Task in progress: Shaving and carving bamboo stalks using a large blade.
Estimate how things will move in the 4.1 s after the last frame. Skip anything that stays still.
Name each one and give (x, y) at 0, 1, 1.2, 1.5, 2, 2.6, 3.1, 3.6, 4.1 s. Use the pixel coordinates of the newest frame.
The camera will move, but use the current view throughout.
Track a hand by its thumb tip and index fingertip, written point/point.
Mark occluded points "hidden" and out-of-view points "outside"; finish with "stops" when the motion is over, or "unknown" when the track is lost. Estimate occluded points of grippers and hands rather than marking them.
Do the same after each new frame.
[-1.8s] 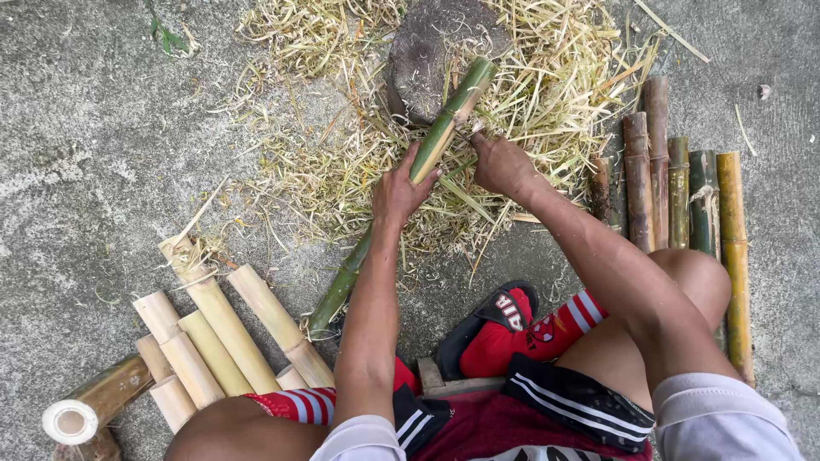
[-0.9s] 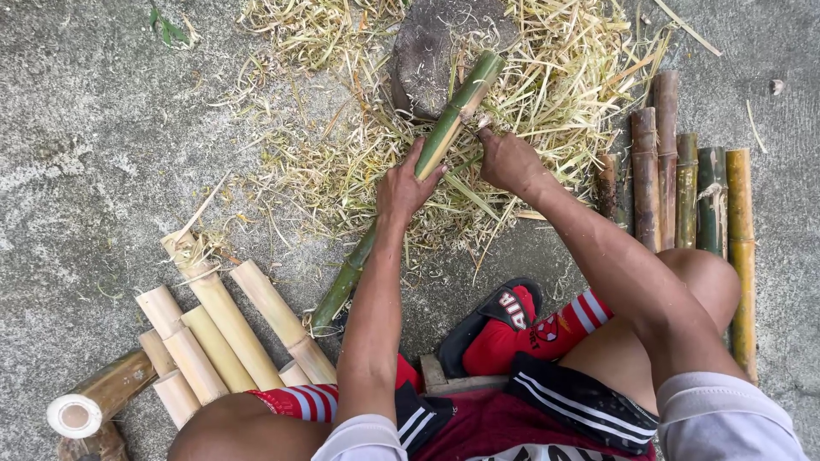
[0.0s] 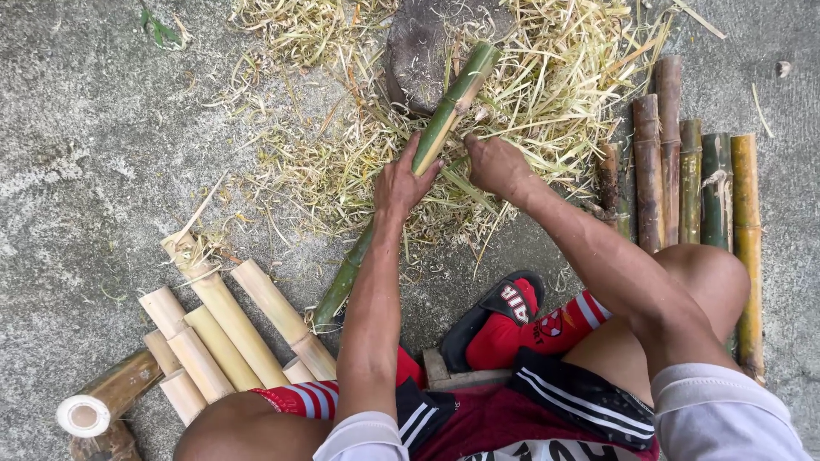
right hand: (486, 158)/(476, 143) (484, 161)/(477, 146) (479, 170)/(468, 159) (491, 150)/(483, 140) (490, 154)/(487, 142) (481, 165)/(469, 148) (491, 151)/(483, 129) (485, 156)/(478, 146) (493, 158)/(485, 151)

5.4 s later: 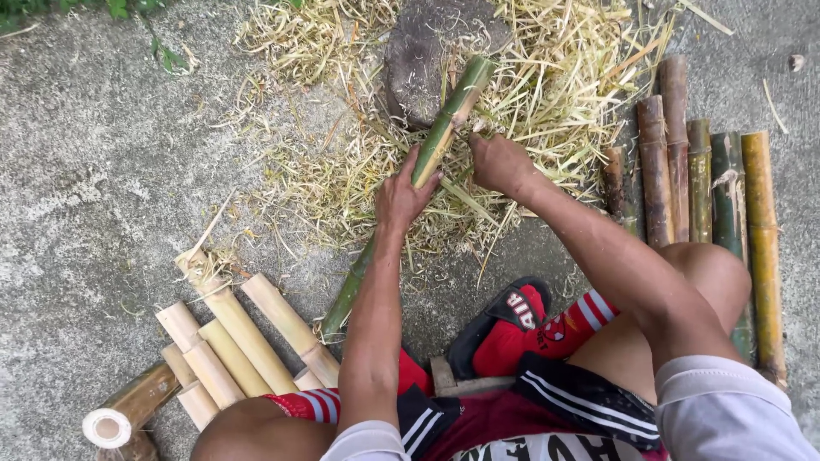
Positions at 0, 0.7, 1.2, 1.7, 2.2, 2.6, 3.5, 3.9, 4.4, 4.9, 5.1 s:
partly shaved bamboo stalk: (420, 178) (420, 176) (419, 175) (417, 177) (418, 170) (419, 178) (420, 181) (422, 177) (322, 62) (505, 130) (509, 133)
machete with wrapped handle: hidden hidden hidden hidden hidden hidden hidden hidden (583, 118) (524, 144) (511, 166)
left hand: (438, 177)/(414, 145) (438, 175)/(414, 142) (436, 174)/(412, 141) (436, 174)/(411, 140) (434, 173)/(410, 140) (436, 175)/(412, 142) (437, 175)/(412, 142) (441, 174)/(414, 143) outside (477, 152)/(480, 145) (440, 202)/(437, 188)
right hand: (489, 161)/(479, 141) (478, 163)/(475, 160) (481, 178)/(469, 162) (485, 162)/(473, 155) (478, 166)/(471, 148) (480, 168)/(468, 150) (479, 176)/(473, 162) (486, 174)/(477, 167) (595, 146)/(591, 147) (550, 173)/(542, 130) (531, 189)/(514, 146)

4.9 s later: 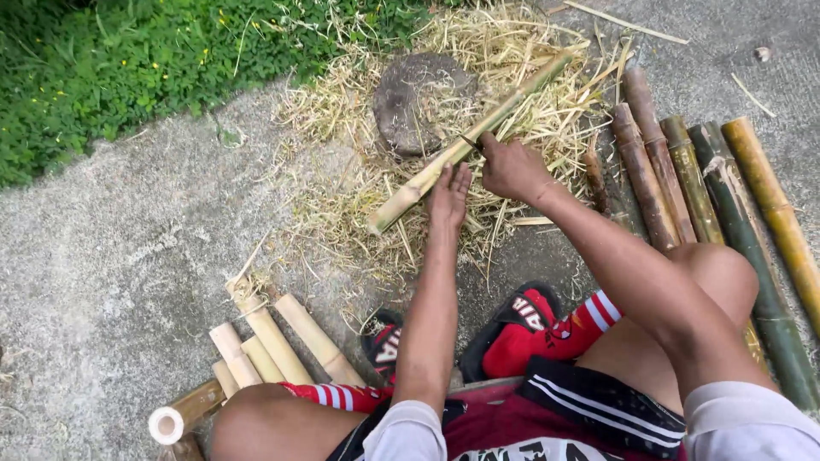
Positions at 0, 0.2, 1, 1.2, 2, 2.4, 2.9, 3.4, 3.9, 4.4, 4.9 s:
partly shaved bamboo stalk: (469, 141) (469, 142) (471, 156) stops
machete with wrapped handle: (470, 142) (469, 164) (688, 320) (685, 323) (689, 324) (687, 321) (688, 326) (686, 325) stops
left hand: (448, 161)/(452, 157) (419, 203)/(421, 196) (430, 230)/(416, 219) (434, 232)/(420, 221) (431, 231)/(419, 221) stops
right hand: (494, 161)/(484, 130) (488, 179)/(470, 148) (475, 206)/(475, 205) (479, 209)/(481, 205) (482, 214)/(474, 203) (481, 218)/(476, 206) (482, 212)/(476, 201) (483, 216)/(474, 201) (480, 218)/(475, 205) (480, 216)/(475, 205) (477, 222)/(472, 212)

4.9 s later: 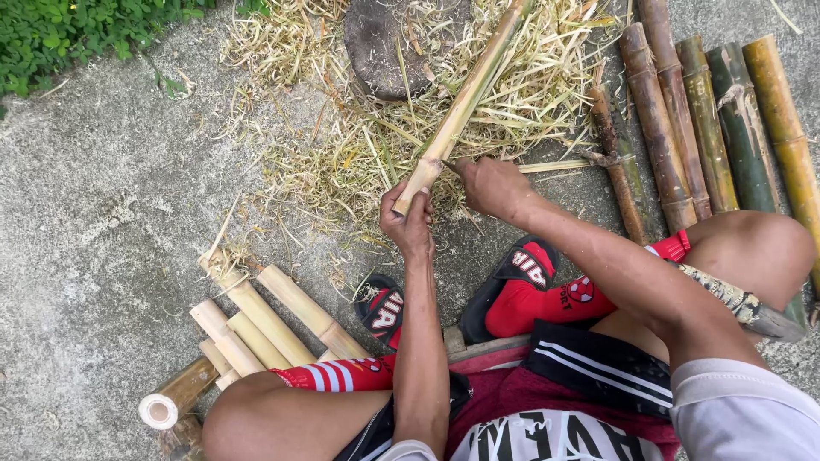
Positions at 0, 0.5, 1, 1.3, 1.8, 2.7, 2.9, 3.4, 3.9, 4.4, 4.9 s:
right hand: (477, 181)/(471, 170) (482, 174)/(469, 156) (482, 172)/(474, 160) (483, 164)/(472, 152) (479, 165)/(475, 158) (480, 158)/(478, 152) (480, 169)/(473, 160) (480, 168)/(477, 156) (478, 169)/(469, 154) (477, 175)/(470, 158) (470, 165)/(463, 156)

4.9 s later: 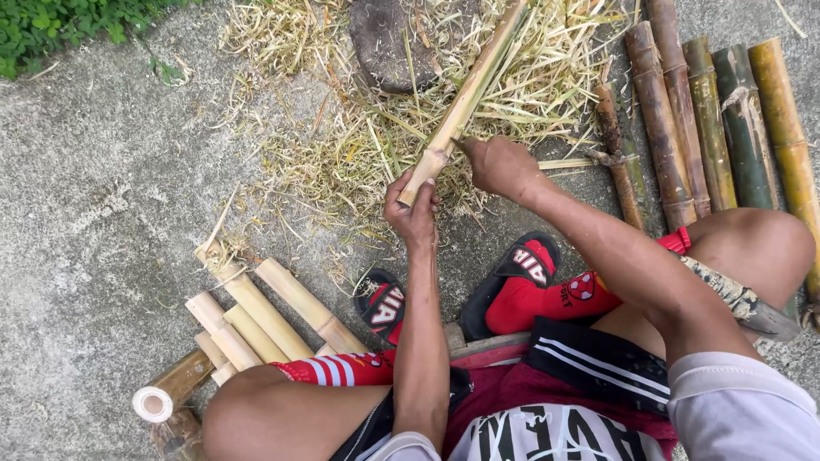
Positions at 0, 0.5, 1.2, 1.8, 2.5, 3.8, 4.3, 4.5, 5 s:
partly shaved bamboo stalk: (468, 97) (469, 95) (469, 96) (468, 96) (469, 92) (464, 97) (472, 80) (469, 68) (315, 131)
machete with wrapped handle: (711, 279) (709, 280) (708, 279) (708, 275) (709, 274) (712, 281) (551, 209) (571, 221) (577, 218)
left hand: (427, 184)/(412, 173) (423, 184)/(408, 172) (425, 184)/(409, 173) (425, 184)/(410, 173) (426, 182)/(412, 172) (425, 184)/(409, 172) (415, 176)/(399, 165) (385, 163)/(374, 157) outside
right hand: (477, 160)/(468, 151) (470, 167)/(471, 163) (480, 161)/(465, 144) (483, 158)/(466, 142) (480, 161)/(473, 147) (483, 168)/(478, 155) (483, 179)/(483, 169) (531, 218)/(528, 200) (564, 227)/(562, 225)

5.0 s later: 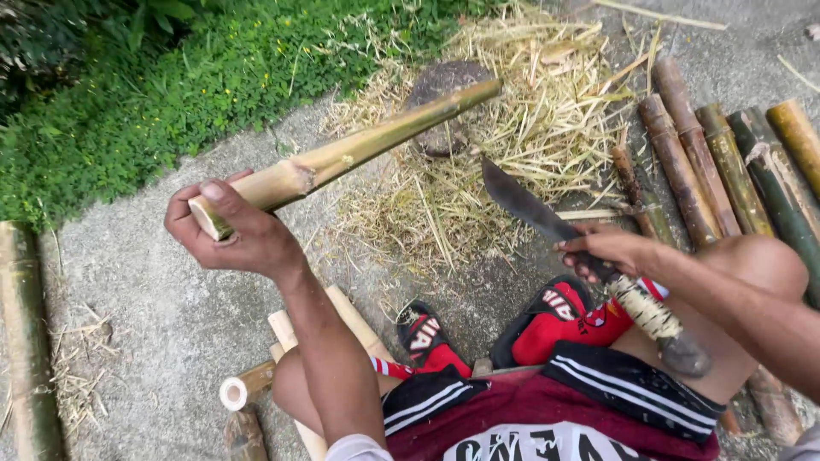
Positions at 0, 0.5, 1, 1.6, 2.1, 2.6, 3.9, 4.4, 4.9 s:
partly shaved bamboo stalk: (352, 150) (394, 179) (424, 206) (393, 186) (395, 170) (393, 179) (387, 181) (388, 176) (389, 185)
machete with wrapped handle: (570, 241) (450, 198) (363, 241) (324, 248) (367, 215) (372, 202) (398, 182) (345, 222) (422, 177)
left hand: (211, 187)/(201, 187) (305, 258)/(242, 197) (368, 300)/(309, 278) (320, 270)/(298, 261) (314, 244)/(304, 244) (313, 256)/(301, 255) (298, 247)/(287, 246) (297, 244)/(287, 245) (291, 255)/(282, 257)
right hand: (559, 247)/(559, 247) (499, 255)/(488, 236) (447, 289)/(437, 258) (420, 288)/(408, 255) (431, 249)/(429, 221) (425, 250)/(417, 224) (430, 234)/(430, 222) (416, 252)/(411, 228) (441, 215)/(437, 222)

